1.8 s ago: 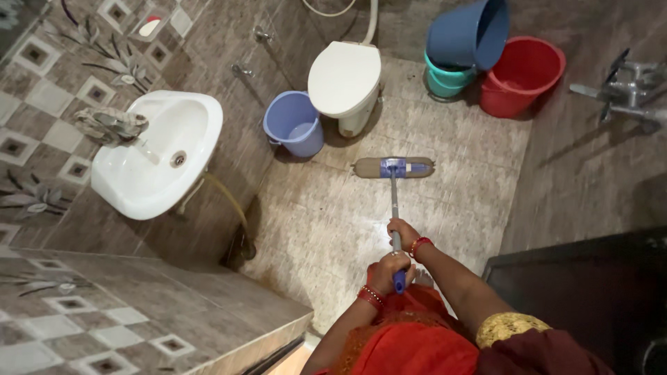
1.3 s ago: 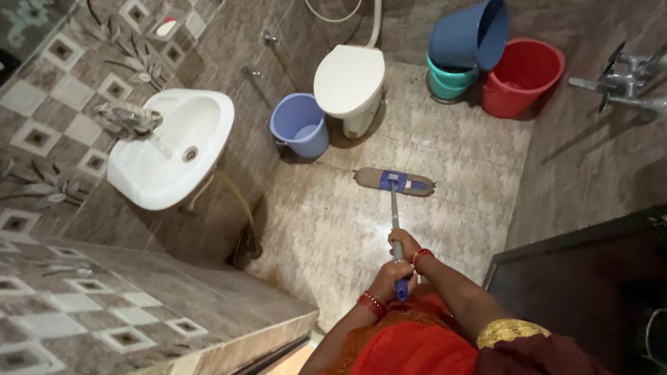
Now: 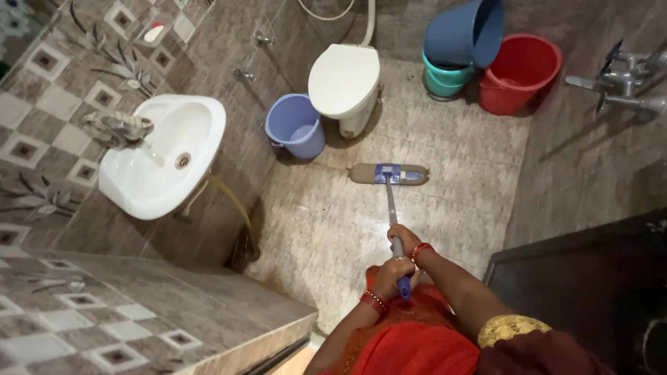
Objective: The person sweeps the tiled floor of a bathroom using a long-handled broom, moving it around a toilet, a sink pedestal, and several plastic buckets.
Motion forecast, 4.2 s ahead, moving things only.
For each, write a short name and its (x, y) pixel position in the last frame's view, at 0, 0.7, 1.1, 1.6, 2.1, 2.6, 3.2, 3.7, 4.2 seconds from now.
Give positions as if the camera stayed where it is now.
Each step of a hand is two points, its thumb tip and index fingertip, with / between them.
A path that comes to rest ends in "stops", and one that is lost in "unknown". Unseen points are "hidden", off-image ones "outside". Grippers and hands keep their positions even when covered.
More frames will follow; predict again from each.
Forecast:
long-handled flat mop with grey pole and blue-brown head: (390, 194) (393, 192) (388, 180) (393, 190) (393, 197) (388, 179) (384, 184) (368, 214) (368, 191)
left hand: (417, 273)/(409, 276) (419, 272)/(411, 276) (429, 276)/(428, 276) (426, 276)/(423, 277) (421, 281)/(413, 282) (427, 265)/(419, 266) (418, 257)/(411, 262) (411, 266)/(406, 268) (407, 252)/(399, 260)
right hand: (388, 242)/(388, 240) (390, 229)/(389, 234) (397, 236)/(399, 238) (395, 241)/(394, 240) (390, 232)/(393, 241) (393, 229)/(394, 229) (387, 220)/(390, 226) (374, 235)/(376, 241) (372, 221)/(373, 226)

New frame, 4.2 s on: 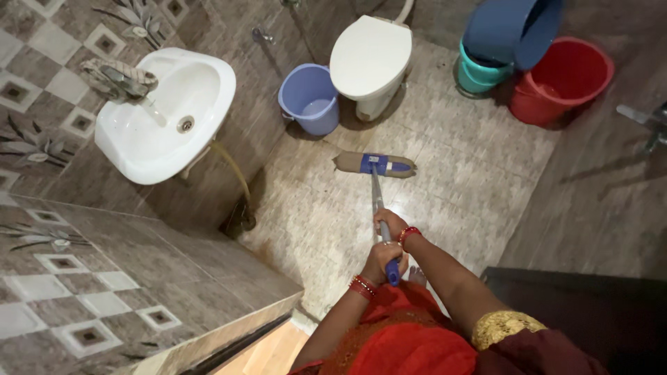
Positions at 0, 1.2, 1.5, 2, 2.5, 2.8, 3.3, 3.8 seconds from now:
long-handled flat mop with grey pole and blue-brown head: (376, 183) (360, 225) (366, 219) (361, 195) (367, 211) (371, 223) (372, 203) (373, 179)
left hand: (406, 254)/(396, 261) (401, 268)/(388, 272) (399, 263)/(389, 269) (402, 253)/(388, 263) (406, 269)/(392, 276) (413, 283)/(400, 286) (405, 252)/(393, 259) (407, 246)/(395, 249)
right hand: (374, 214)/(375, 218) (364, 242)/(369, 245) (359, 235)/(366, 238) (364, 222)/(367, 226) (372, 233)/(376, 244) (374, 250)/(380, 246) (372, 236)/(379, 235) (375, 215)/(379, 219)

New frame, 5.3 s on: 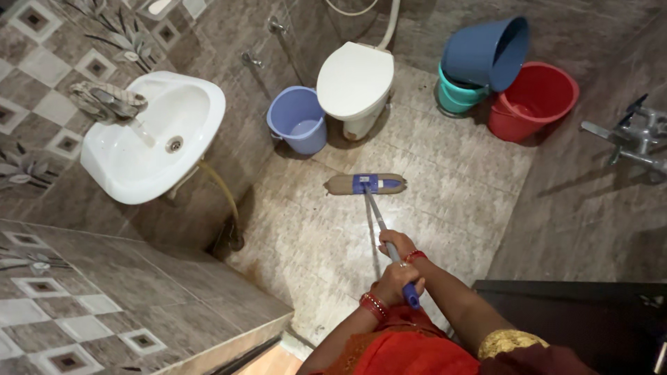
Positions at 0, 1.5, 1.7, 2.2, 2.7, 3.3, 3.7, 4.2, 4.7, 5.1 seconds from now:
long-handled flat mop with grey pole and blue-brown head: (373, 204) (377, 200) (379, 195) (374, 217) (375, 213) (378, 191) (384, 215) (389, 225) (396, 208) (392, 203)
left hand: (422, 282)/(411, 284) (422, 273)/(409, 278) (420, 276)/(409, 279) (402, 286)/(388, 289) (386, 268)/(382, 270) (402, 255)/(395, 261) (404, 276)/(395, 281) (404, 277)/(391, 281) (407, 242)/(396, 248) (414, 271)/(404, 275)
right hand: (379, 234)/(381, 238) (380, 234)/(382, 239) (384, 241)/(384, 241) (370, 249)/(370, 246) (366, 232)/(369, 234) (373, 229)/(374, 224) (375, 251)/(380, 244) (375, 252)/(379, 246) (382, 233)/(384, 230) (382, 239)/(385, 234)

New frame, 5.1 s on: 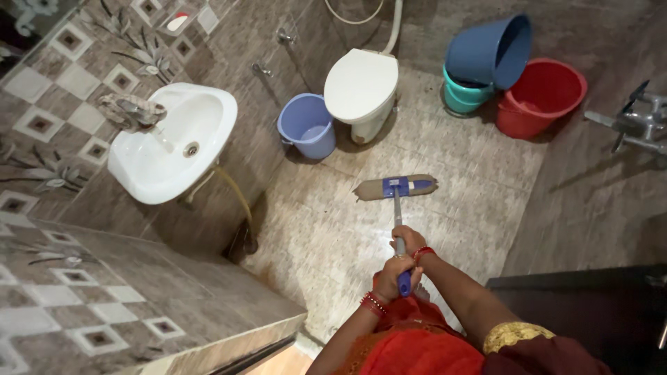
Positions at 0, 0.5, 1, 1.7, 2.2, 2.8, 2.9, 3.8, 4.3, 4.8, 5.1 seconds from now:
long-handled flat mop with grey pole and blue-brown head: (397, 203) (397, 231) (400, 212) (406, 184) (404, 226) (415, 198) (419, 189) (416, 221) (421, 217) (434, 178) (432, 183)
left hand: (420, 270)/(410, 274) (410, 288)/(399, 291) (407, 270)/(397, 276) (419, 244)/(410, 248) (416, 294)/(402, 294) (434, 272)/(422, 276) (439, 269)/(428, 273) (427, 285)/(416, 285) (427, 270)/(417, 273) (444, 257)/(434, 261) (444, 258)/(433, 260)
right hand: (389, 241)/(392, 235) (385, 257)/(391, 253) (387, 244)/(390, 240) (401, 210)/(401, 216) (387, 255)/(397, 253) (399, 239)/(407, 234) (404, 236)/(412, 230) (399, 250)/(407, 248) (402, 243)/(408, 238) (417, 221)/(419, 223) (425, 218)/(424, 222)

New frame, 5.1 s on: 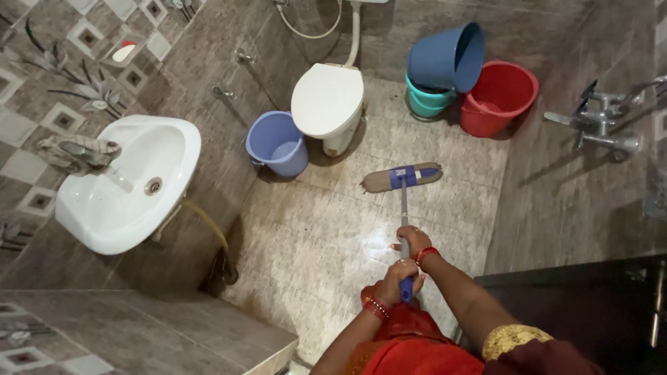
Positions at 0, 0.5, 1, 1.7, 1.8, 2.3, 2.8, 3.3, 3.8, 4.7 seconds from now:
long-handled flat mop with grey pole and blue-brown head: (404, 197) (400, 234) (404, 218) (411, 205) (411, 211) (410, 228) (412, 211) (415, 209) (409, 237) (412, 191)
left hand: (423, 276)/(413, 279) (413, 312)/(402, 311) (412, 278)/(407, 278) (435, 283)/(423, 285) (433, 287)/(422, 288) (429, 307)/(419, 305) (433, 284)/(422, 285) (435, 295)/(425, 295) (429, 321)/(422, 320) (435, 286)/(427, 286)
right hand: (401, 232)/(400, 236) (382, 263)/(391, 263) (387, 246)/(392, 243) (409, 234)/(406, 239) (407, 238)/(405, 242) (393, 262)/(403, 260) (398, 244)/(404, 240) (410, 238)/(409, 244) (393, 269)/(402, 267) (403, 239)/(406, 232)

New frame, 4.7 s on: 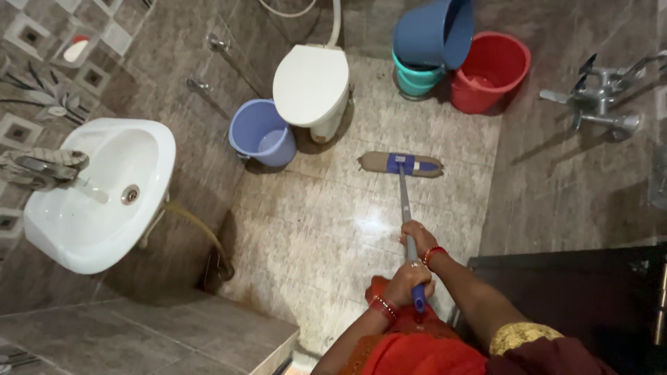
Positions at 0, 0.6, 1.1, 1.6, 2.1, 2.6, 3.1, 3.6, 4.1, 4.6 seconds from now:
long-handled flat mop with grey pole and blue-brown head: (403, 187) (397, 222) (393, 232) (400, 197) (397, 206) (391, 227) (395, 201) (394, 196) (381, 233) (388, 210)
left hand: (432, 285)/(423, 285) (420, 307)/(411, 308) (410, 311)/(405, 310) (433, 296)/(424, 296) (422, 292)/(411, 293) (414, 314)/(409, 313) (424, 303)/(418, 302) (421, 294)/(414, 293) (404, 324)/(397, 325) (417, 304)/(407, 307)
right hand: (398, 236)/(401, 229) (384, 257)/(388, 253) (377, 265)/(385, 260) (403, 232)/(399, 237) (398, 235)/(395, 241) (382, 263)/(385, 258) (398, 236)/(397, 240) (396, 230)/(394, 234) (372, 268)/(378, 264) (390, 241)/(389, 245)

